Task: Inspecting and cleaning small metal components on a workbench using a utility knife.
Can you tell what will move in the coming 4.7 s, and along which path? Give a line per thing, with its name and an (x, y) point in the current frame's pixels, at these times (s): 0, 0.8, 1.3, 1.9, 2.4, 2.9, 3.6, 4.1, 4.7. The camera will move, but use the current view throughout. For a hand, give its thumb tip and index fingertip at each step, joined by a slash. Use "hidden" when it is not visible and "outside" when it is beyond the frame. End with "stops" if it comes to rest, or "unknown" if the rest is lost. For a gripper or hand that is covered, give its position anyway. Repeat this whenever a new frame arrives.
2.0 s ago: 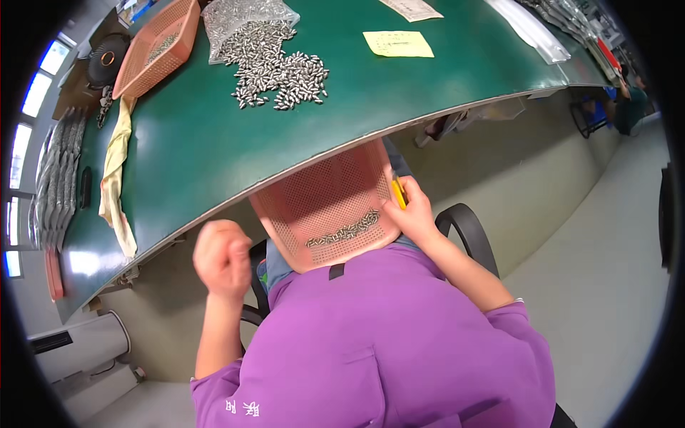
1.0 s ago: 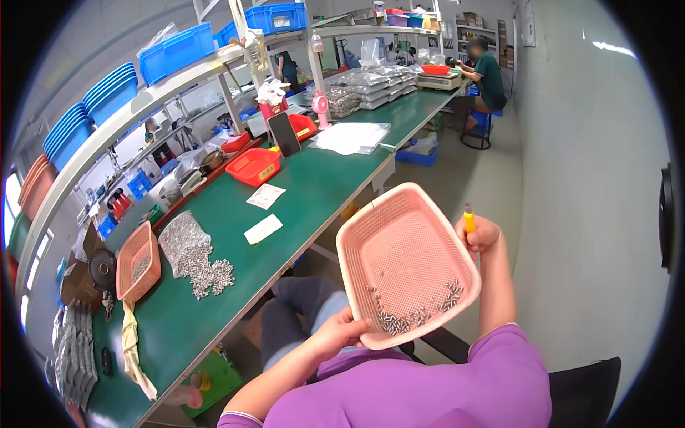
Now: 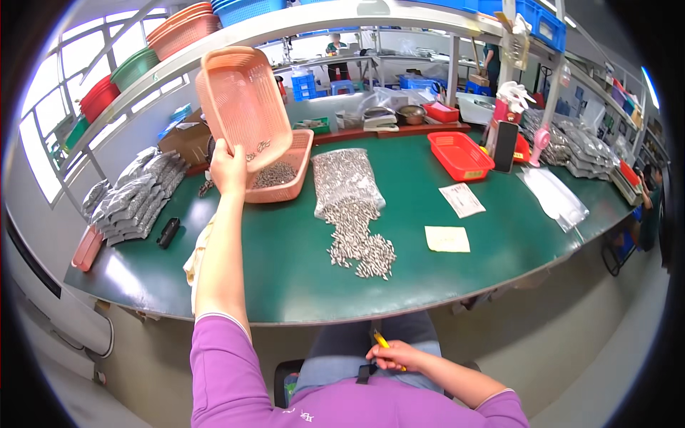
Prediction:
pink perforated plastic basket: (244, 107) (215, 116) (206, 154) (395, 315) (454, 367) (372, 351) (375, 349) (372, 338) (372, 338)
yellow utility knife: (384, 345) (393, 358) (373, 347) (519, 312) (546, 317) (474, 327) (500, 277) (458, 251) (408, 324)
small batch of metal components: (258, 151) (276, 172) stops
left hand: (236, 145)/(230, 151) (203, 162)/(200, 168) (200, 193)/(198, 193) (317, 273)/(334, 260) (349, 292)/(387, 310) (308, 342)/(308, 318) (311, 343)/(304, 332) (309, 350)/(291, 346) (330, 272)/(329, 265)
right hand: (372, 350)/(365, 358) (369, 344)/(362, 353) (365, 359)/(358, 364) (527, 298)/(507, 286) (528, 332)/(523, 303) (458, 323)/(454, 311) (478, 267)/(467, 263) (439, 252)/(431, 246) (406, 334)/(402, 313)

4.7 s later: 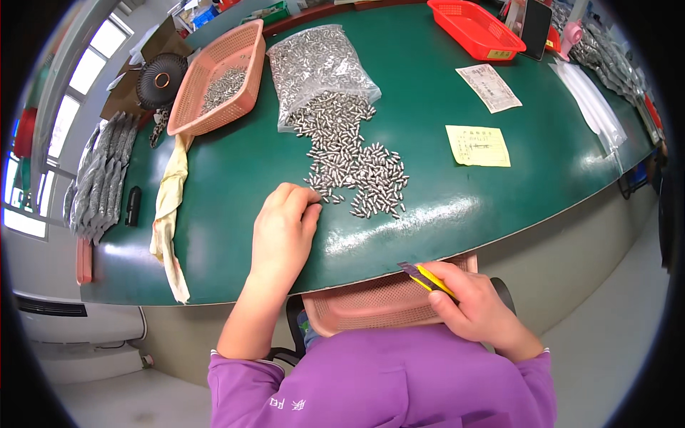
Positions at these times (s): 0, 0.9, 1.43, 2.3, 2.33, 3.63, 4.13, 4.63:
yellow utility knife: (431, 280) (410, 271) (385, 264) (377, 264) (377, 265) (376, 259) (397, 275) (397, 269)
small metal component: (320, 200) (376, 252) (367, 260) (366, 259) (366, 258) (362, 253) hidden hidden
left hand: (316, 208)/(312, 200) (371, 261)/(370, 252) (355, 264)/(358, 255) (356, 264)/(355, 261) (355, 264)/(354, 261) (354, 260)/(353, 230) (357, 274)/(360, 242) (348, 236)/(344, 231)
right hand: (429, 295)/(422, 265) (418, 289)/(407, 242) (414, 299)/(393, 257) (413, 309)/(387, 265) (413, 309)/(387, 265) (405, 302)/(384, 255) (412, 298)/(396, 253) (411, 293)/(397, 248)

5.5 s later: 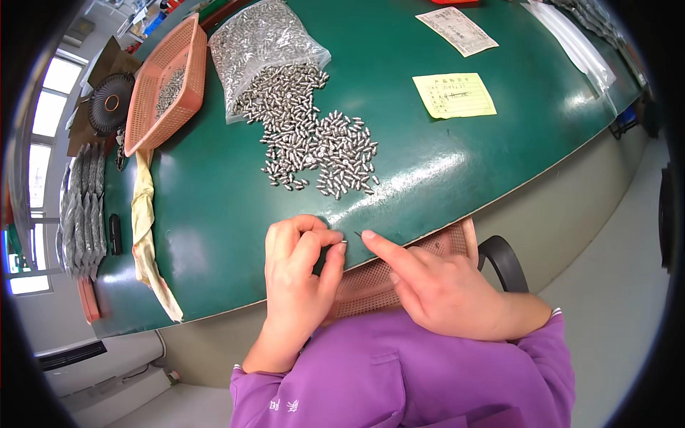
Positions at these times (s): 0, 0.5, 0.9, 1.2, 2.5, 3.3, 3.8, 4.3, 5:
yellow utility knife: (362, 238) (351, 243) (351, 246) (441, 196) (417, 85) stops
large pile of metal components: (314, 138) (314, 138) (314, 138) (314, 138) (338, 145) (327, 145) (324, 149) (325, 148) (322, 153)
left hand: (337, 247)/(335, 240) (337, 248)/(331, 247) (339, 253)/(333, 251) (321, 238)/(313, 205) (288, 112)/(257, 91) (282, 111)/(253, 91) (278, 118)/(262, 95) (284, 120)/(260, 96) (251, 117)/(260, 96)
right hand: (396, 281)/(369, 234) (384, 288)/(362, 237) (389, 288)/(363, 240) (427, 212)/(412, 150) (273, 97)/(267, 65) (272, 113)/(259, 92) (290, 153)/(268, 134) (297, 109)/(279, 92) (297, 130)/(269, 118)

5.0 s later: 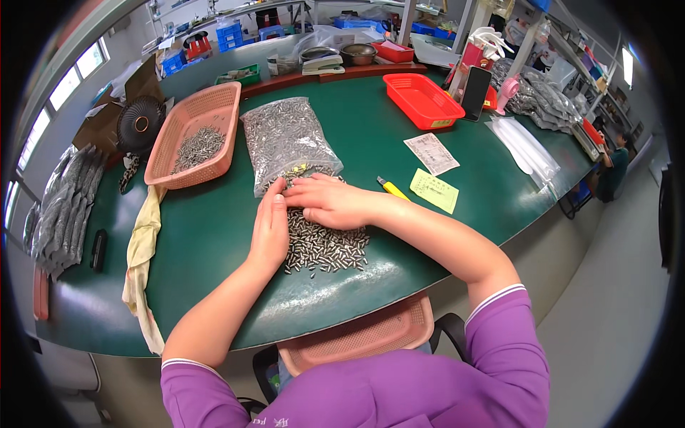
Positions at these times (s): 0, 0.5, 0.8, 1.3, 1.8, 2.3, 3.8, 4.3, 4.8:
yellow utility knife: (394, 190) (394, 190) (394, 190) (394, 190) (394, 190) (394, 190) (394, 190) (406, 200) (449, 215)
large pile of metal components: (322, 238) (317, 224) (320, 225) (319, 231) (326, 233) hidden (323, 227) stops
left hand: (272, 196)/(278, 181) (306, 215)/(304, 194) (313, 221)/(309, 196) (292, 205)/(283, 181) (302, 207)/(286, 183) unknown
right hand: (305, 216)/(283, 200) (330, 265)/(307, 227) (337, 278)/(317, 228) (326, 214)/(313, 187) (300, 170)/(301, 165) (311, 168)/(311, 166) (439, 215)/(440, 190) (416, 221)/(416, 195) (457, 241)/(450, 214)

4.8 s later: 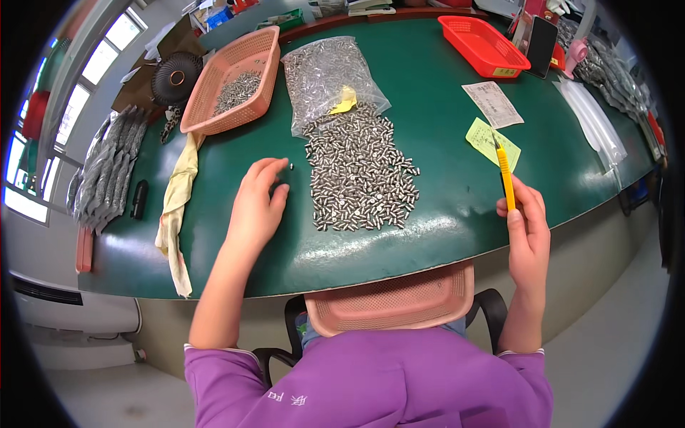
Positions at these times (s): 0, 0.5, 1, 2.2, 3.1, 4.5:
yellow utility knife: (505, 177) (492, 239) (399, 271) (363, 262) (362, 262) (377, 273)
small metal component: (291, 166) (299, 200) (357, 259) (356, 260) (356, 259) (368, 270)
left hand: (283, 190)/(286, 167) (295, 206)/(287, 203) (351, 269)/(347, 259) (347, 272)/(343, 267) (345, 272)/(342, 266) (355, 278)/(355, 274)
right hand: (512, 210)/(507, 177) (495, 263)/(475, 242) (414, 302)/(400, 256) (393, 313)/(373, 267) (388, 311)/(372, 265) (402, 310)/(384, 273)

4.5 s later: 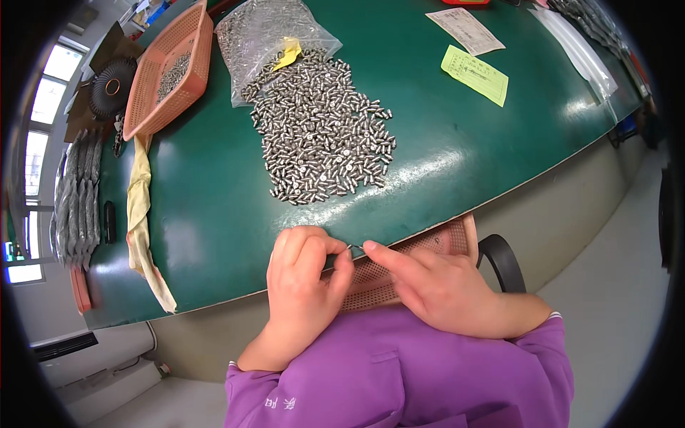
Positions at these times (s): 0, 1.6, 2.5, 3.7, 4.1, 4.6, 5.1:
yellow utility knife: (361, 248) (359, 249) (367, 246) (381, 257) (418, 237) (440, 224) (440, 205)
small metal component: (349, 247) hidden (349, 250) (359, 264) hidden hidden hidden
right hand: (400, 280)/(370, 244) (397, 283)/(369, 242) (401, 284)/(374, 241) (406, 278)/(376, 234) (427, 255)/(406, 211) (434, 253)/(426, 193) (429, 229)/(425, 166)

